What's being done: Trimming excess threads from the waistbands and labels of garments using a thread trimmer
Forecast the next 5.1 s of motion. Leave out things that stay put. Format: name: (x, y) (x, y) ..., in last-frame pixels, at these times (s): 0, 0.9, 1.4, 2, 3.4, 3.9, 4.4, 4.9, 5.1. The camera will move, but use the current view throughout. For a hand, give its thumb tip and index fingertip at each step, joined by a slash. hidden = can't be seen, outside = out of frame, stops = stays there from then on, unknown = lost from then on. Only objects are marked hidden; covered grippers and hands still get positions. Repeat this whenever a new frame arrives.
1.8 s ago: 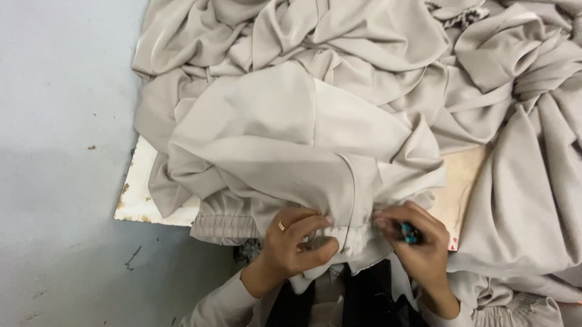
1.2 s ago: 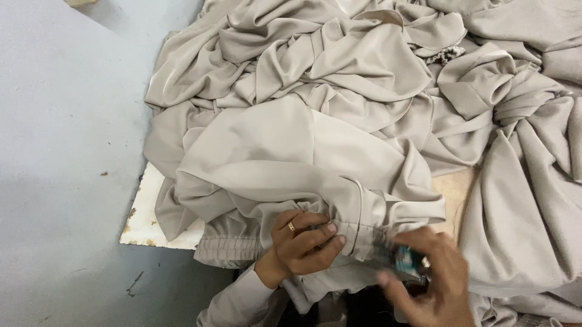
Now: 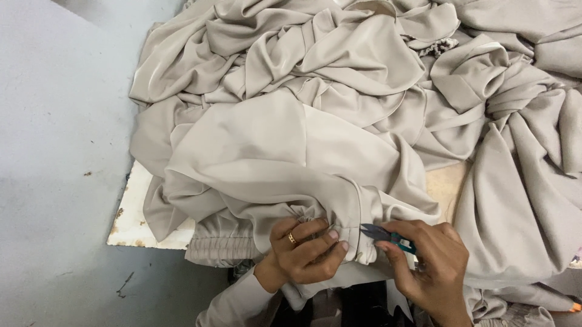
teal thread snips: (389, 238) (373, 248) (397, 249) (396, 251) (391, 256) (400, 233) (398, 243) (402, 245) (397, 248)
beige trousers with elastic waistband: (300, 183) (301, 182) (302, 181) (304, 182) (302, 181) (310, 185) stops
left hand: (339, 239)/(342, 250) (341, 236)/(336, 250) (339, 232)/(338, 246) (340, 230)/(336, 247) (343, 218)/(347, 220) (356, 235)/(368, 226) (359, 235)/(365, 237) (356, 230)/(362, 235) (357, 229)/(362, 234)
right hand: (378, 238)/(386, 228) (372, 250)/(376, 240) (391, 250)/(396, 245) (393, 255)/(398, 248) (387, 250)/(394, 221) (373, 233)/(388, 217) (382, 246)/(391, 231) (389, 245)/(398, 240) (383, 245)/(394, 243)

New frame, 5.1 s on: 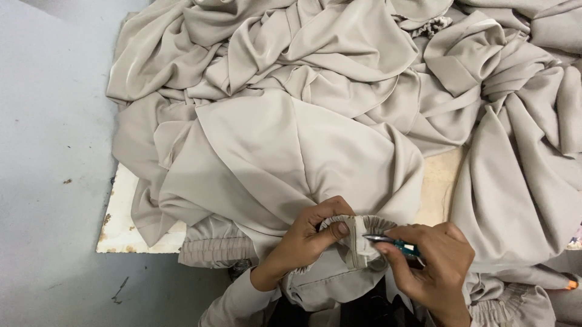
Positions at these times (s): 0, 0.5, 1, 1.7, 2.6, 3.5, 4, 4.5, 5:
teal thread snips: (393, 243) (395, 240) (392, 241) (383, 240) (405, 296) (378, 239) (370, 237) (368, 237) (402, 270)
left hand: (350, 225)/(356, 229) (352, 227)/(355, 227) (348, 220)/(352, 220) (349, 214)/(351, 219) (340, 208)/(345, 204) (345, 214)/(347, 221) (344, 210)/(348, 223) (346, 211)/(351, 212) (347, 210)/(351, 212)
right hand: (378, 240)/(389, 237) (379, 238)/(391, 235) (376, 244)/(393, 231) (372, 239)/(390, 232) (383, 319)/(387, 278) (378, 239)/(381, 229) (377, 237)/(378, 229) (393, 242)/(381, 233) (400, 252)/(383, 244)

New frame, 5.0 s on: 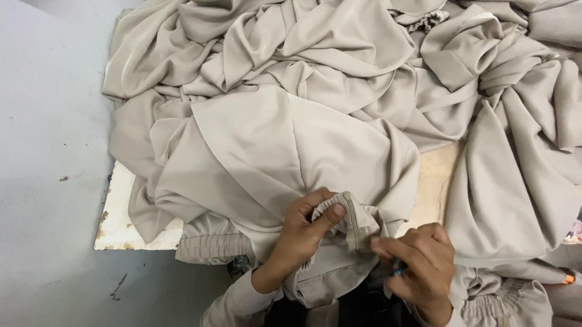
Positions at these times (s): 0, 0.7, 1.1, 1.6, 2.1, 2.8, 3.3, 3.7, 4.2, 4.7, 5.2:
teal thread snips: (397, 265) (422, 265) (381, 230) (380, 234) (403, 241) (391, 251) (387, 229) (364, 231) (376, 228) (398, 226) (403, 264)
left hand: (342, 206)/(347, 208) (326, 198)/(328, 207) (323, 201)/(321, 215) (321, 204)/(316, 222) (337, 211)/(348, 215) (343, 217)/(348, 210) (329, 209)/(340, 209) (334, 216)/(342, 212) (339, 220)/(348, 217) (337, 216)/(340, 212) (331, 209)/(336, 207)
right hand: (395, 248)/(379, 240) (403, 245)/(399, 249) (364, 228)/(376, 219) (369, 229)/(377, 224) (374, 234)/(396, 209) (362, 228)/(366, 223) (372, 238)/(376, 217) (363, 232)/(368, 226) (363, 234)/(366, 216) (379, 234)/(392, 206) (386, 275)/(385, 277)

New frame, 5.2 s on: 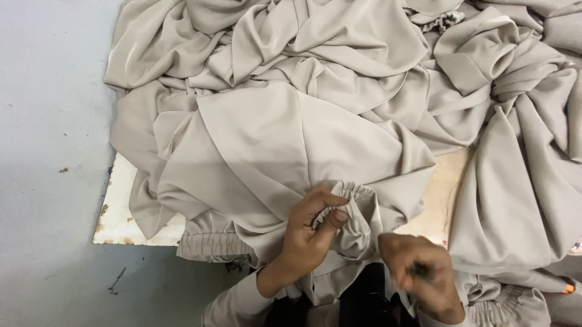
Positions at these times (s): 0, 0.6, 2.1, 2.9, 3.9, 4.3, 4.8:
teal thread snips: (419, 270) (400, 248) (388, 268) (380, 241) (374, 239) (389, 259) (435, 292)
left hand: (344, 210)/(348, 207) (346, 214)/(351, 215) (355, 222)/(345, 226) (351, 218)/(339, 222) (354, 219)/(340, 222) (351, 213)/(338, 221) (349, 208)/(343, 213)
right hand: (402, 280)/(399, 282) (370, 234)/(375, 220) (368, 257)/(371, 235) (383, 242)/(394, 234) (389, 240)/(386, 233) (377, 258)/(402, 248) (408, 281)/(406, 269)

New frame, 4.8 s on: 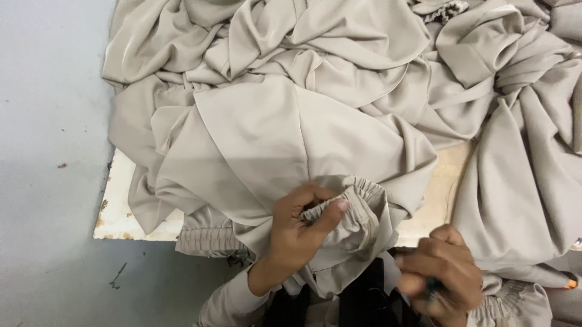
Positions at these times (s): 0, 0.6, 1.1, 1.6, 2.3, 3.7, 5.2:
teal thread snips: (431, 288) (372, 268) (381, 238) (383, 232) (371, 242) (374, 248) (473, 196)
left hand: (344, 204)/(339, 208) (310, 214)/(312, 232) (301, 222)/(313, 245) (297, 250)/(320, 254) (318, 269)/(336, 262) (335, 241)/(338, 254) (286, 191)/(289, 206)
right hand: (404, 277)/(402, 264) (374, 232)/(370, 238) (368, 246)/(379, 228) (370, 237)/(378, 224) (362, 245)/(374, 236) (363, 249)/(377, 241) (447, 193)/(455, 176)

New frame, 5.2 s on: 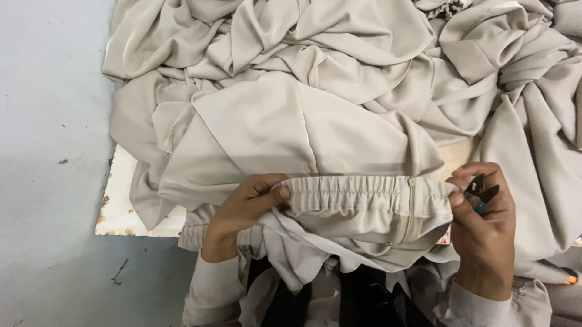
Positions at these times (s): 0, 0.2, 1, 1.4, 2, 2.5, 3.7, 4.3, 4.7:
teal thread snips: (478, 195) (464, 193) (433, 203) (422, 199) (372, 231) (485, 186) (372, 204) (385, 220) (405, 288)
left hand: (291, 189)/(293, 205) (286, 184)/(306, 184) (378, 245)/(358, 199) (368, 234)/(346, 196) (366, 235)/(345, 200) (322, 222)/(325, 211) (344, 214)/(342, 193) (347, 219)/(349, 201) (336, 204)/(346, 197)
right hand: (452, 192)/(460, 175) (445, 194)/(450, 181) (408, 214)/(415, 192) (395, 214)/(418, 187) (382, 235)/(385, 226) (473, 189)/(460, 155) (384, 205)/(386, 195) (369, 223)/(385, 207) (367, 287)/(366, 271)

